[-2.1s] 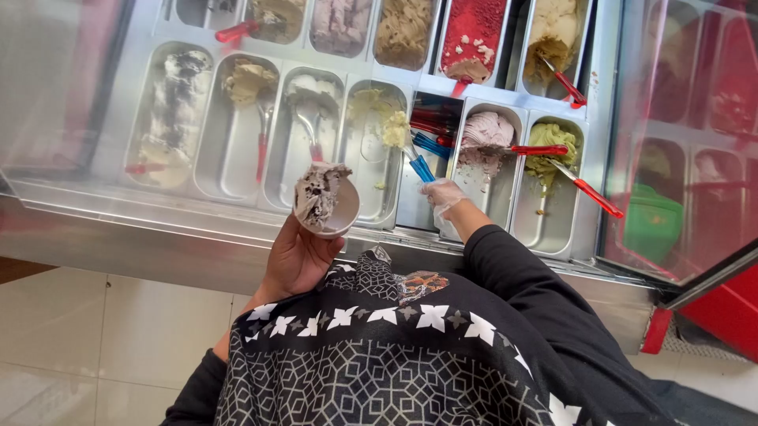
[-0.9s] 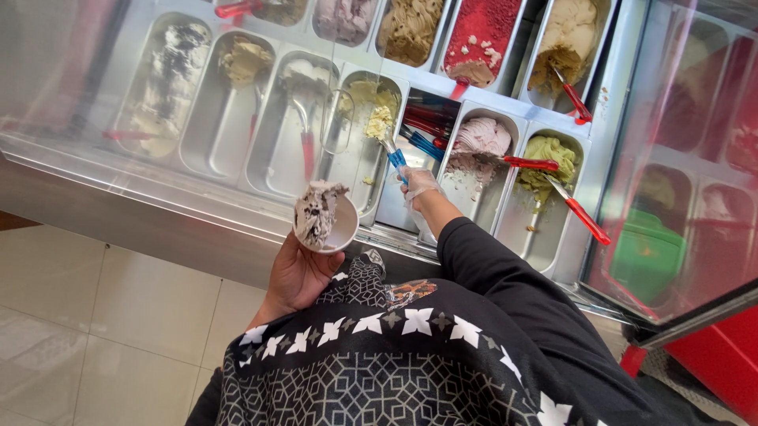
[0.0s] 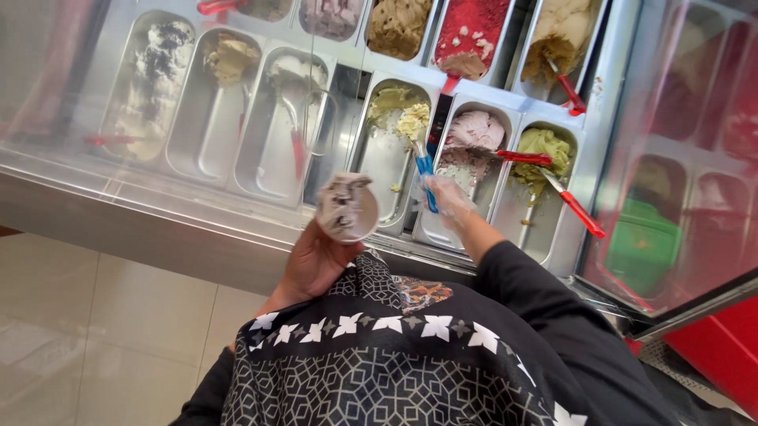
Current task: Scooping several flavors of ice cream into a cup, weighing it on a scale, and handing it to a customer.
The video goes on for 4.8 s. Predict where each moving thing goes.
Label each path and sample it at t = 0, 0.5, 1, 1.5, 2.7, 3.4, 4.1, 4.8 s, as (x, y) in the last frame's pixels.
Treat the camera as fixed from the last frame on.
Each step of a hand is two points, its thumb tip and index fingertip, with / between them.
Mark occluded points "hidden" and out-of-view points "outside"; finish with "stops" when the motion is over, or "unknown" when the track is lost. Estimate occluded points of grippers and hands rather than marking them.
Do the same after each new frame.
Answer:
paper cup filled with ice cream: (347, 208) (397, 144) (407, 139) (408, 136) (412, 158) (410, 160) (313, 176) (270, 207)
blue-handled ice cream spatula: (423, 161) (480, 195) (464, 196) (457, 191) (510, 182) (512, 213) (456, 146) (415, 105)
steel tub of pale yellow ice cream: (388, 156) (354, 153) (354, 153) (354, 153) (354, 153) (354, 153) (354, 153) (388, 152)
left hand: (319, 209)/(347, 195) (366, 153)/(387, 140) (380, 147)/(396, 137) (379, 145)/(401, 138) (390, 161)/(418, 160) (382, 163)/(411, 156) (282, 174)/(314, 156) (240, 204)/(269, 181)
right hand: (423, 181)/(421, 186) (492, 251)/(485, 244) (472, 238)/(475, 203) (476, 251)/(478, 190) (564, 242)/(554, 205) (563, 261)/(553, 231) (484, 189)/(480, 164) (441, 117)/(442, 120)

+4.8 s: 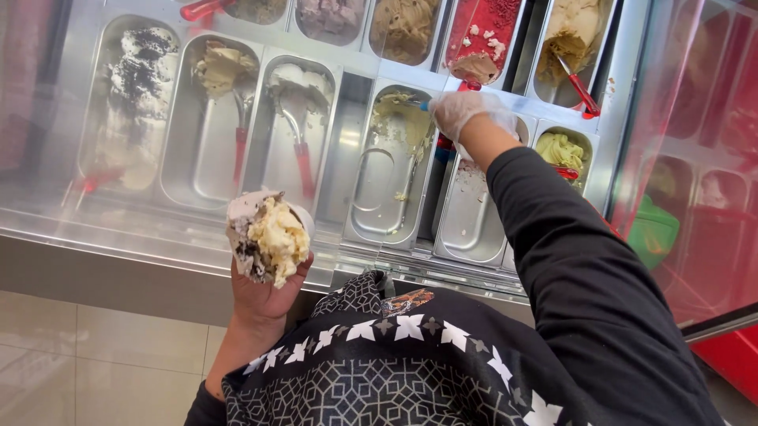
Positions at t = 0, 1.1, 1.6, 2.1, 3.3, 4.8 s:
paper cup filled with ice cream: (270, 237) (375, 200) (393, 155) (386, 144) (386, 148) (309, 188)
blue-handled ice cream spatula: (417, 104) (545, 284) (484, 372) (446, 348) (430, 384) outside
steel tub of pale yellow ice cream: (392, 163) (335, 197) stops
left hand: (238, 237)/(268, 208) (349, 196)/(376, 178) (353, 163)/(381, 149) (355, 158)/(380, 148) (362, 164)/(386, 149) (281, 191)/(311, 176)
right hand: (445, 118)/(446, 120) (581, 268)/(570, 238) (510, 282)/(512, 246) (495, 278)/(478, 253) (501, 292)/(505, 266) (491, 111)/(514, 101)

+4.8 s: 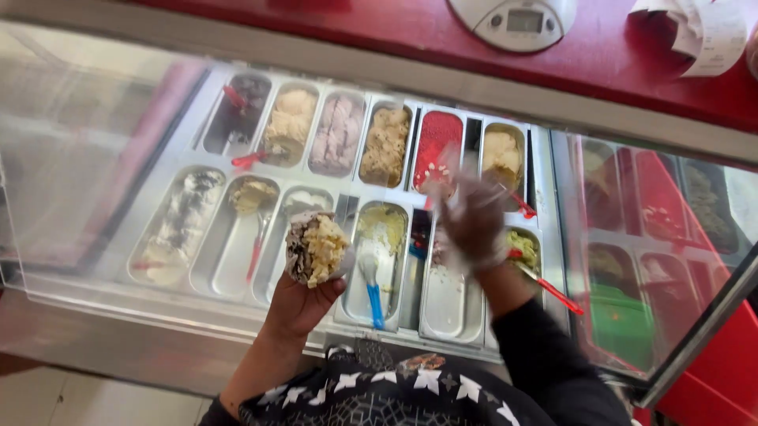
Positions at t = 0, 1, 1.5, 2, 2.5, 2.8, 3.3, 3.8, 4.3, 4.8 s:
paper cup filled with ice cream: (317, 248) (332, 214) (346, 212) (351, 215) (361, 193) (362, 169) (330, 218) (333, 223) (347, 227) (349, 226)
blue-handled ice cream spatula: (372, 288) (372, 288) (372, 288) (372, 288) (372, 288) (372, 288) (367, 257) (422, 229) (458, 283) (460, 298)
left hand: (297, 253)/(319, 239) (310, 228)/(337, 214) (368, 261)/(333, 209) (372, 251)/(343, 211) (386, 236)/(360, 184) (383, 215)/(359, 158) (364, 265)/(321, 194) (361, 261)/(331, 204) (373, 264)/(344, 212) (374, 259)/(341, 220)
right hand: (437, 183)/(450, 177) (325, 293)/(316, 207) (332, 259)/(337, 226) (360, 264)/(377, 199) (411, 239)/(423, 205) (437, 201)/(435, 176) (349, 301)/(356, 293) (404, 276)/(419, 240) (460, 340)/(460, 280) (463, 341)/(476, 291)

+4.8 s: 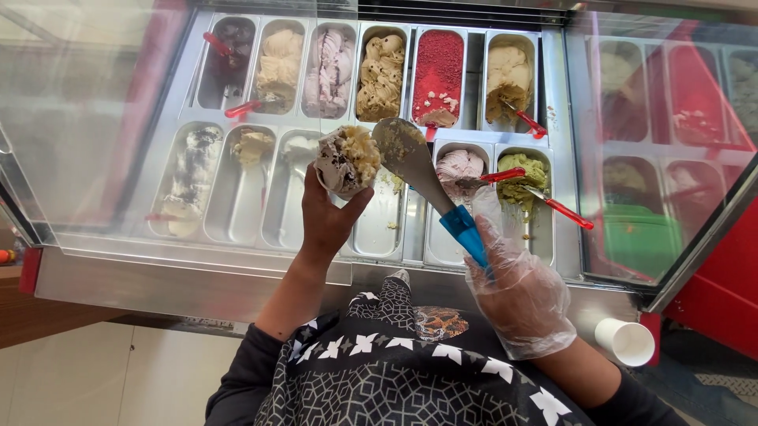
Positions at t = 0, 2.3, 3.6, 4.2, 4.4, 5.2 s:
paper cup filled with ice cream: (347, 162) outside hidden (276, 175) (282, 178) (320, 173)
blue-handled ice cream spatula: (449, 211) (394, 231) (417, 170) (400, 135) (393, 133) (433, 146)
left hand: (375, 193)/(337, 156) (319, 158)/(284, 123) unknown
right hand: (469, 269)/(482, 218) (380, 262)/(382, 245) (455, 188)/(448, 182) (421, 147)/(427, 152) (418, 143)/(423, 144) (474, 165)/(465, 156)

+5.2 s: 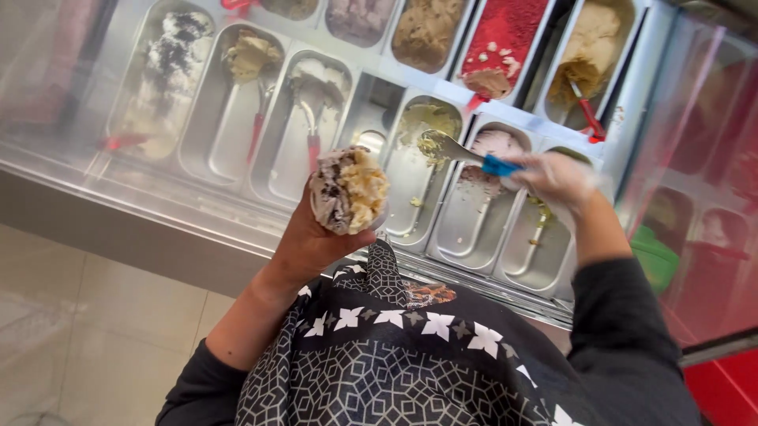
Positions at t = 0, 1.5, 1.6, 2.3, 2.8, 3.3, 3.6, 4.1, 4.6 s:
paper cup filled with ice cream: (349, 192) (455, 138) (460, 146) outside outside hidden hidden hidden hidden
blue-handled ice cream spatula: (480, 159) (561, 256) (551, 261) (549, 243) (500, 228) (437, 168) (440, 154) (444, 131) (450, 134)
left hand: (375, 242)/(344, 162) (478, 182)/(447, 135) (481, 189)/(452, 139) outside outside (325, 177)/(286, 128) (345, 169)/(313, 122) (343, 174)/(313, 129) (355, 169)/(325, 122)
right hand: (513, 182)/(505, 165) (563, 306)/(585, 282) (558, 303)/(579, 282) (527, 288)/(543, 260) (496, 272)/(502, 243) (451, 194)/(450, 191) (428, 163)/(437, 163) (457, 135)/(460, 135) (467, 128)/(468, 133)

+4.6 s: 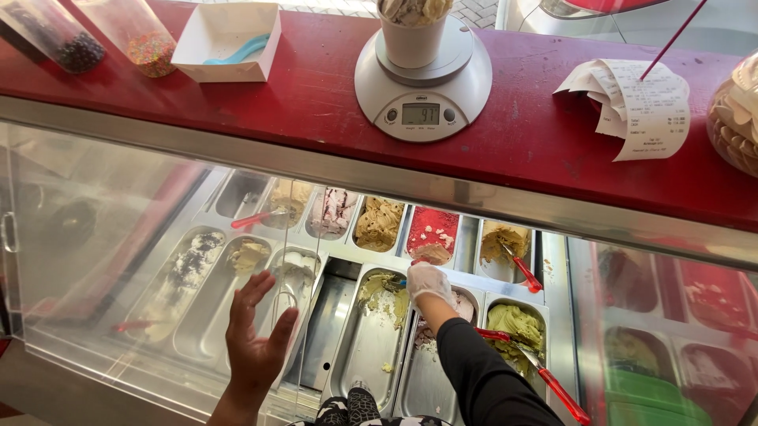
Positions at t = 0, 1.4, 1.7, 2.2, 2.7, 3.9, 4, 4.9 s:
paper cup filled with ice cream: (413, 26) (583, 407) outside outside outside hidden hidden hidden
empty white paper cup: hidden outside outside outside outside (333, 266) (319, 265) (626, 367)
sliding glass freezer door: (172, 284) (172, 284) (172, 284) hidden hidden (152, 324) (141, 327) (402, 354)
left hand: (295, 312)/(273, 282) outside/(561, 344) outside outside outside (350, 266)/(323, 246) (336, 262)/(315, 241) (637, 379)/(612, 332)
right hand: (416, 278)/(420, 282) (562, 410)/(556, 364) outside outside outside outside outside outside

